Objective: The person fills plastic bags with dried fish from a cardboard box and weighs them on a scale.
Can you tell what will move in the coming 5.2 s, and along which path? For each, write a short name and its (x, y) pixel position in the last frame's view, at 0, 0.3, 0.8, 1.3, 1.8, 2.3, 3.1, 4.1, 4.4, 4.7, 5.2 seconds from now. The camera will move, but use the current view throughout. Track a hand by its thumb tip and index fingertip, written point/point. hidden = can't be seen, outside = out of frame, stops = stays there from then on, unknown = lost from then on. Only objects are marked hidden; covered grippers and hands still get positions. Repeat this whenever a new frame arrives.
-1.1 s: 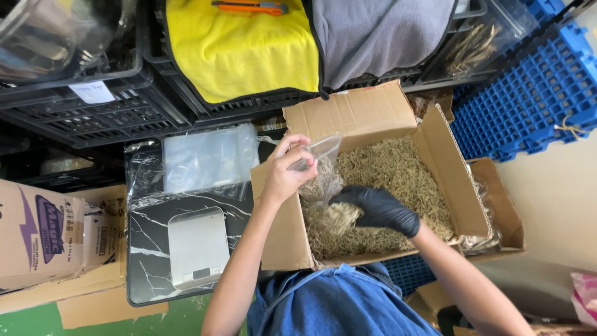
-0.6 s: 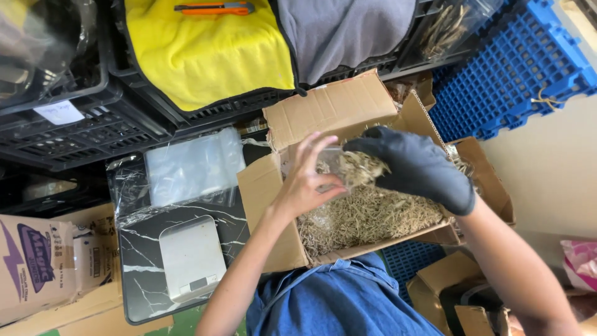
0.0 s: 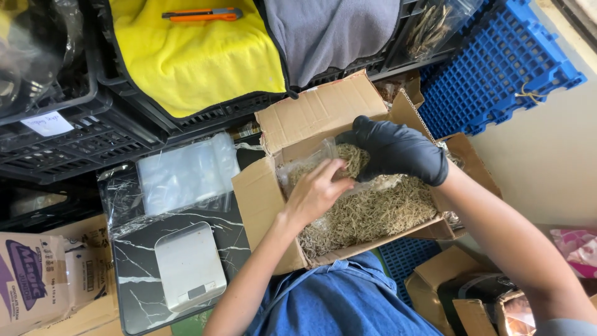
clear plastic bag of dried fish: (312, 177) (316, 175) (323, 178) (324, 174) (314, 177) (300, 162) (307, 177) (315, 185) stops
handful of dried fish: hidden hidden hidden hidden hidden hidden hidden (330, 169) (333, 164) (342, 167) hidden
left hand: (351, 186)/(346, 187) (346, 184)/(342, 183) (333, 182)/(330, 181) (331, 183)/(329, 183) (314, 182)/(311, 184) (295, 157)/(293, 157) (297, 189)/(299, 189) (313, 187)/(315, 192) (321, 179)/(325, 186) (320, 177)/(324, 186) (320, 183)/(321, 190)
right hand: (355, 178)/(334, 138) (346, 171)/(333, 139) (350, 159)/(344, 148) (350, 180)/(345, 163) (313, 155)/(311, 149) (317, 239)/(305, 207) (339, 219)/(323, 194) (358, 181)/(316, 139) (338, 192)/(297, 125) (336, 175)/(323, 154) (338, 167)/(330, 159)

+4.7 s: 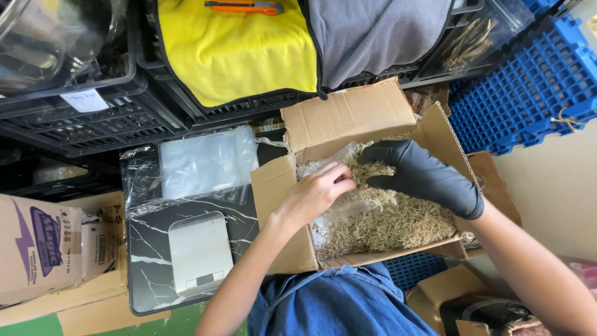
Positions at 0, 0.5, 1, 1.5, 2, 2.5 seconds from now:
clear plastic bag of dried fish: (341, 187) (343, 189) (337, 190) (323, 212) (316, 209) (331, 203)
left hand: (345, 183)/(347, 192) (344, 189)/(344, 195) (346, 200)/(340, 201) (317, 203)/(315, 202) (306, 206)/(301, 207) (323, 207)/(321, 208)
right hand: (362, 183)/(351, 160) (367, 175)/(359, 165) (352, 194)/(346, 186) (316, 199)/(323, 194) (304, 189)/(314, 184) (342, 173)/(332, 171)

